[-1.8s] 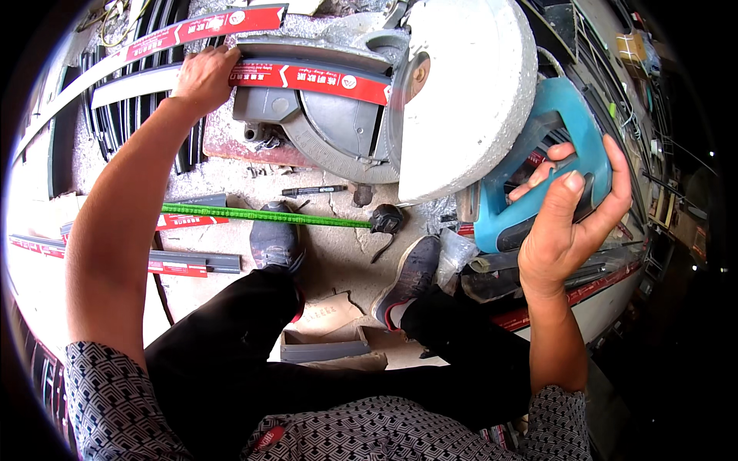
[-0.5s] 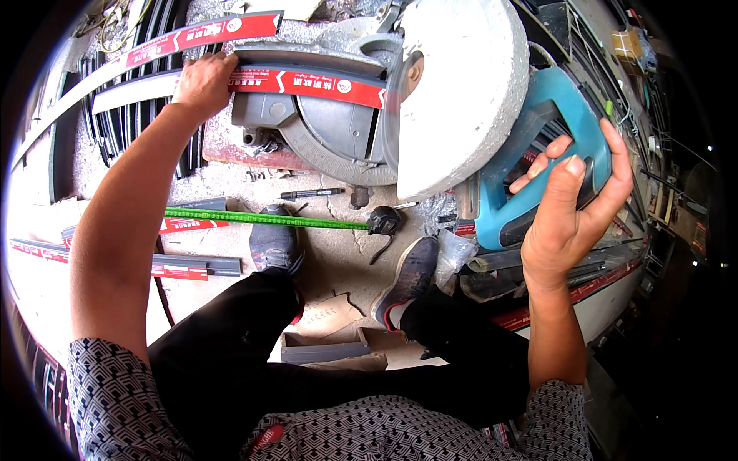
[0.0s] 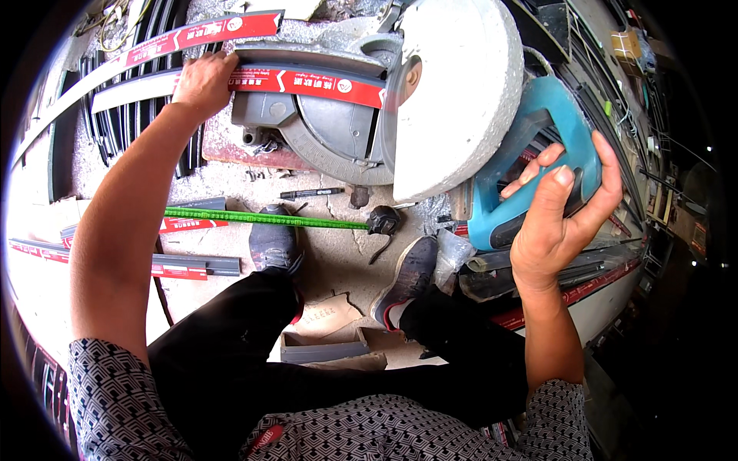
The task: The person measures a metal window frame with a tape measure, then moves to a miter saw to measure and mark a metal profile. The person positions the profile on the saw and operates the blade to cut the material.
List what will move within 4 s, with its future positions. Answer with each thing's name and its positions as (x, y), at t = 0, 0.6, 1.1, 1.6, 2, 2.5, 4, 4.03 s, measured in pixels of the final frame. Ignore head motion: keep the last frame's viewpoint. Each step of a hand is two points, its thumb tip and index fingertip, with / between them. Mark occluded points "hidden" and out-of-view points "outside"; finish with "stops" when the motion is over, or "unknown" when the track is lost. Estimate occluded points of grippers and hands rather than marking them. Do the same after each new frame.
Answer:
miter saw head with teal handle: (477, 113) (476, 113) (477, 115) (477, 115) (475, 115) (434, 86) (403, 74) (401, 74)
short metal profile with red label film: (238, 78) (237, 78) (237, 78) (238, 78) (238, 79) (220, 81) stops
left hand: (218, 79)/(231, 62) (221, 78)/(230, 63) (220, 78)/(230, 63) (220, 78)/(231, 63) (219, 79)/(230, 64) (204, 80)/(214, 65) stops
right hand: (555, 164)/(591, 133) (553, 167)/(589, 137) (554, 166)/(590, 137) (552, 167)/(589, 138) (550, 168)/(587, 138) (524, 163)/(571, 132) (479, 184)/(534, 158) (478, 184)/(534, 159)

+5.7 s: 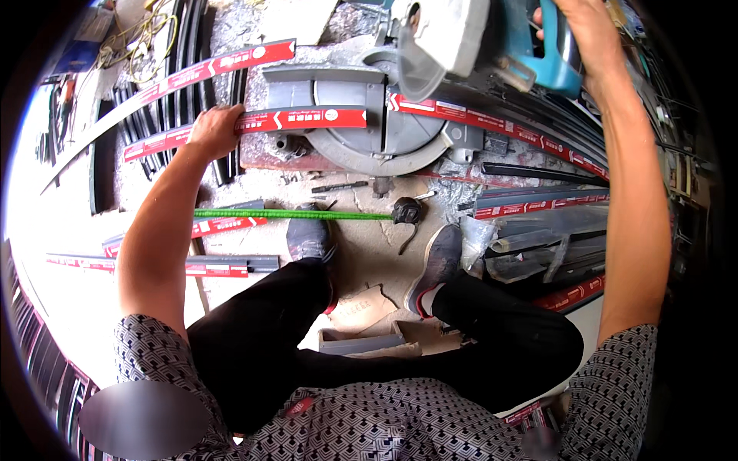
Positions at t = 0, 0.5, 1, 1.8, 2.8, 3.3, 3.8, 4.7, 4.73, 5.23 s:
miter saw head with teal handle: (484, 40) outside outside outside stops
short metal profile with red label film: (242, 122) (222, 157) (218, 246) (254, 261) (275, 233) (260, 197) (212, 203) (236, 215) (236, 218) (281, 224)
black tape measure with green blade: (406, 211) (406, 211) (406, 211) (411, 212) (389, 254) (384, 254) (384, 243) (388, 241) (383, 241) (381, 224)
left hand: (237, 128)/(242, 114) (207, 167)/(208, 153) (209, 246)/(208, 236) (248, 291)/(237, 285) (250, 314)/(245, 310) (242, 307)/(239, 302) (231, 301)/(230, 294) (255, 304)/(251, 298) (252, 301)/(248, 296) (253, 290)/(247, 283)
right hand: outside outside outside (417, 215)/(428, 185) (389, 260)/(390, 244) (373, 262)/(386, 240) (376, 233)/(384, 223) (377, 246)/(392, 228) (375, 244)/(389, 226) (375, 226)/(384, 209)

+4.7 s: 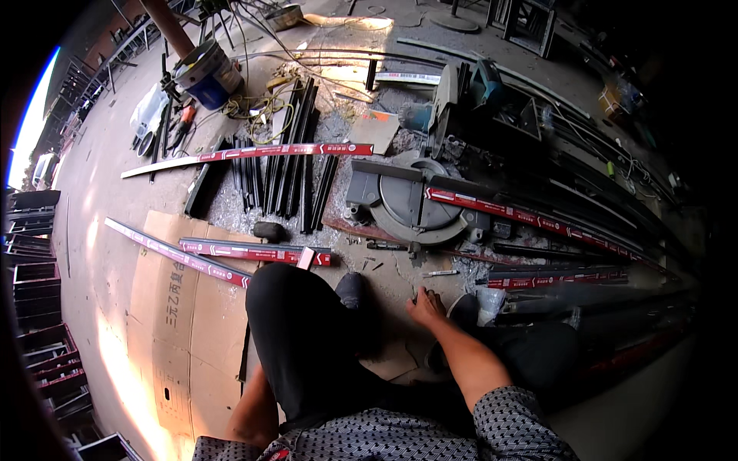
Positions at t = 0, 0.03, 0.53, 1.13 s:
short metal profile with red label film: (304, 260) (304, 262) (337, 275) (260, 311)
left hand: (297, 332)/(293, 331) (295, 329)/(292, 327) (300, 319)/(296, 315) (319, 307)/(316, 299)
right hand: (408, 307)/(421, 297) (406, 304)/(418, 294) (407, 292)/(416, 280) (357, 297)/(350, 268)

